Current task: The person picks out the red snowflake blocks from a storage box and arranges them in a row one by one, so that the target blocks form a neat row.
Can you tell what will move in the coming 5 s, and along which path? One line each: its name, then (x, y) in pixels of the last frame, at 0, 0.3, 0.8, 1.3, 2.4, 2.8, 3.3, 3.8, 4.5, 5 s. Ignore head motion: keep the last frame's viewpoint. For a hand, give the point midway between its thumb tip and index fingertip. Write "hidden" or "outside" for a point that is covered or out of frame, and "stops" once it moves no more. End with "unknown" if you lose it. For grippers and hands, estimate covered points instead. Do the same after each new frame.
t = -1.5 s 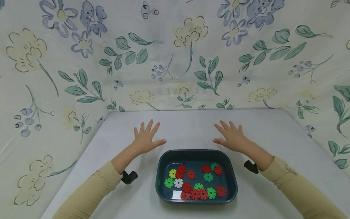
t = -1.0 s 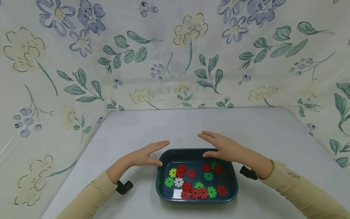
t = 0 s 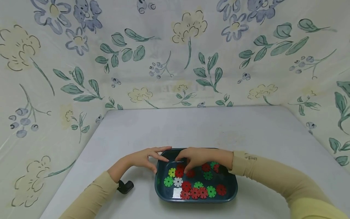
red snowflake block: (180, 168) (180, 168) (181, 169) (180, 169) (184, 149) (195, 135) (213, 123) (236, 111) (256, 111) (260, 116)
right hand: (176, 167) (176, 172) (176, 175) (174, 174) (178, 150) (189, 136) (208, 123) (231, 112) (252, 110) (257, 115)

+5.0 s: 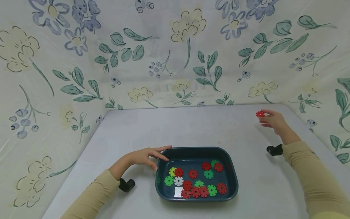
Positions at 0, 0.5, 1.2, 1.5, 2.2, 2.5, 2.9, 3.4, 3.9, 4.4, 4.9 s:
red snowflake block: (260, 114) (260, 122) (257, 125) stops
right hand: (257, 114) (257, 123) (256, 126) (255, 126) unknown

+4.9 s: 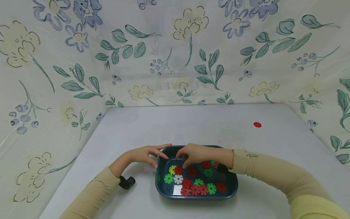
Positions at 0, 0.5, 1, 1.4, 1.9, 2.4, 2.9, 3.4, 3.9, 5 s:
red snowflake block: (179, 170) (179, 170) (178, 170) (179, 171) (180, 169) (181, 165) (183, 155) (196, 138) (213, 124) (243, 117)
right hand: (176, 164) (174, 170) (173, 172) (174, 173) (174, 172) (175, 166) (178, 156) (191, 140) (209, 124) (240, 117)

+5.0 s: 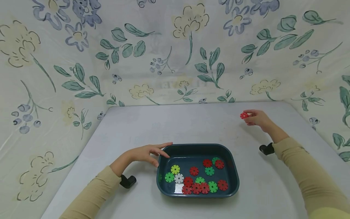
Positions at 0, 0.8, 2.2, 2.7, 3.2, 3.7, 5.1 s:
red snowflake block: (244, 116) (247, 123) stops
right hand: (241, 115) (245, 124) (249, 110) (234, 108) (214, 121) (198, 145) (183, 179)

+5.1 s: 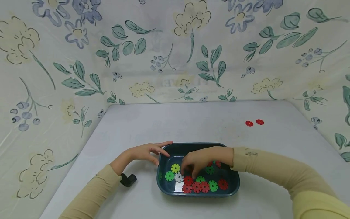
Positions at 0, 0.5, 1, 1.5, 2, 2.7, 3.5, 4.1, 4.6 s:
red snowflake block: (188, 181) (189, 180) (189, 179) (188, 171) (189, 156) (204, 128) (230, 116) (237, 119) (240, 123)
right hand: (183, 178) (185, 181) (185, 179) (183, 169) (185, 154) (201, 126) (227, 114) (235, 118) (238, 122)

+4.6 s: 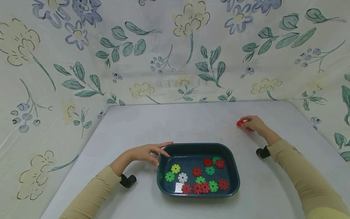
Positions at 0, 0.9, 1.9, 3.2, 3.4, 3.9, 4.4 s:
right hand: (238, 122) (238, 125) (247, 124) (226, 108) (212, 118) (187, 152) (181, 181)

